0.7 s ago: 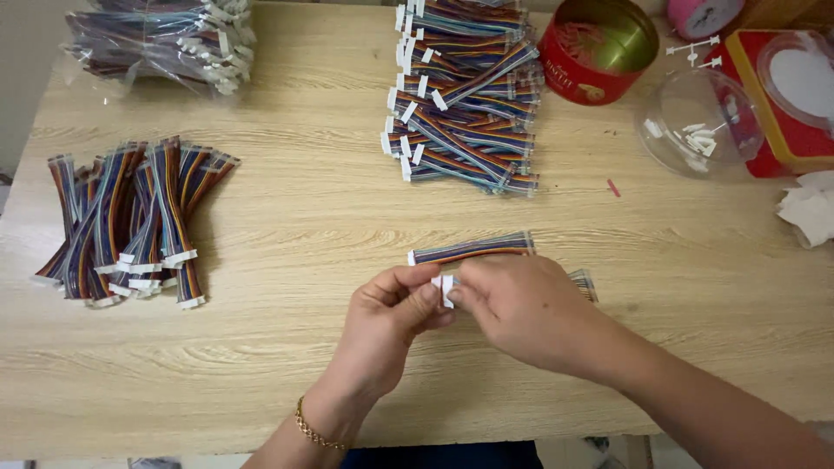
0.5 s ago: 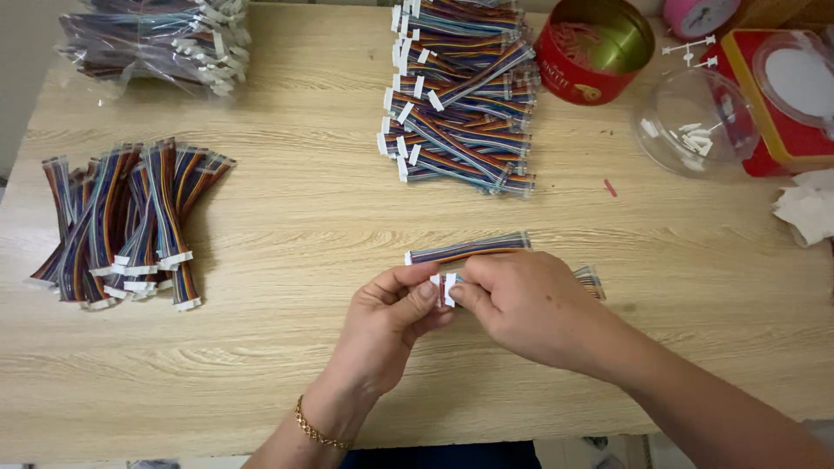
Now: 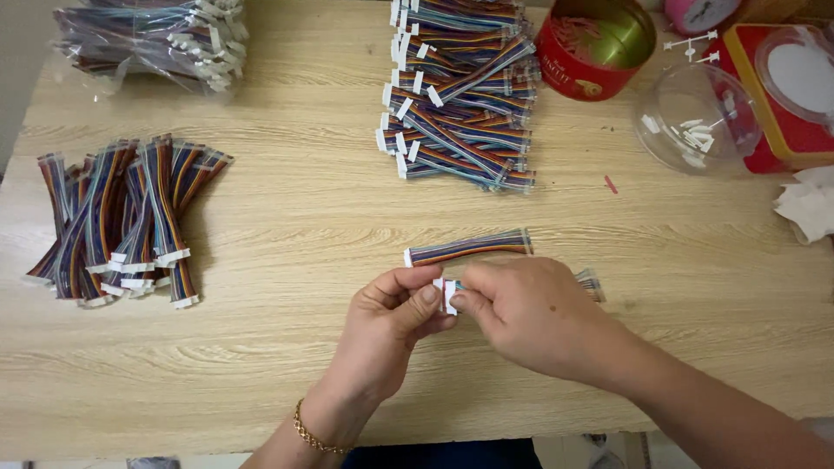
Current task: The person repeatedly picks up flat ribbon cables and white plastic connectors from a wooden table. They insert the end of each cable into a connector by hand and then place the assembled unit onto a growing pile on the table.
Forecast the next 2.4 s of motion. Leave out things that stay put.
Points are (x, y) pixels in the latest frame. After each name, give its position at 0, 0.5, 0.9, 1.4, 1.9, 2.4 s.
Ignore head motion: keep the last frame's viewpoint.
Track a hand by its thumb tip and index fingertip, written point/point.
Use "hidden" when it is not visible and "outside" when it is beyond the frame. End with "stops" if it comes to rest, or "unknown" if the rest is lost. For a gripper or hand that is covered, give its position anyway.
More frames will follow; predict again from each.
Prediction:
rainbow ribbon cable with white connector: (517, 289) (517, 289) (434, 291) (479, 306) stops
rainbow ribbon cable with white connector: hidden hidden (616, 229) (661, 201) (644, 182) (643, 216)
left hand: (432, 292)/(438, 275) (431, 288)/(437, 271) (390, 239)/(381, 213) (440, 178)/(429, 165) (444, 109)/(431, 89) (432, 78)/(429, 75)
right hand: (459, 301)/(481, 302) (462, 294)/(481, 297) (577, 229)/(584, 223) (631, 200)/(646, 193) (613, 180)/(628, 178) (607, 194)/(617, 182)

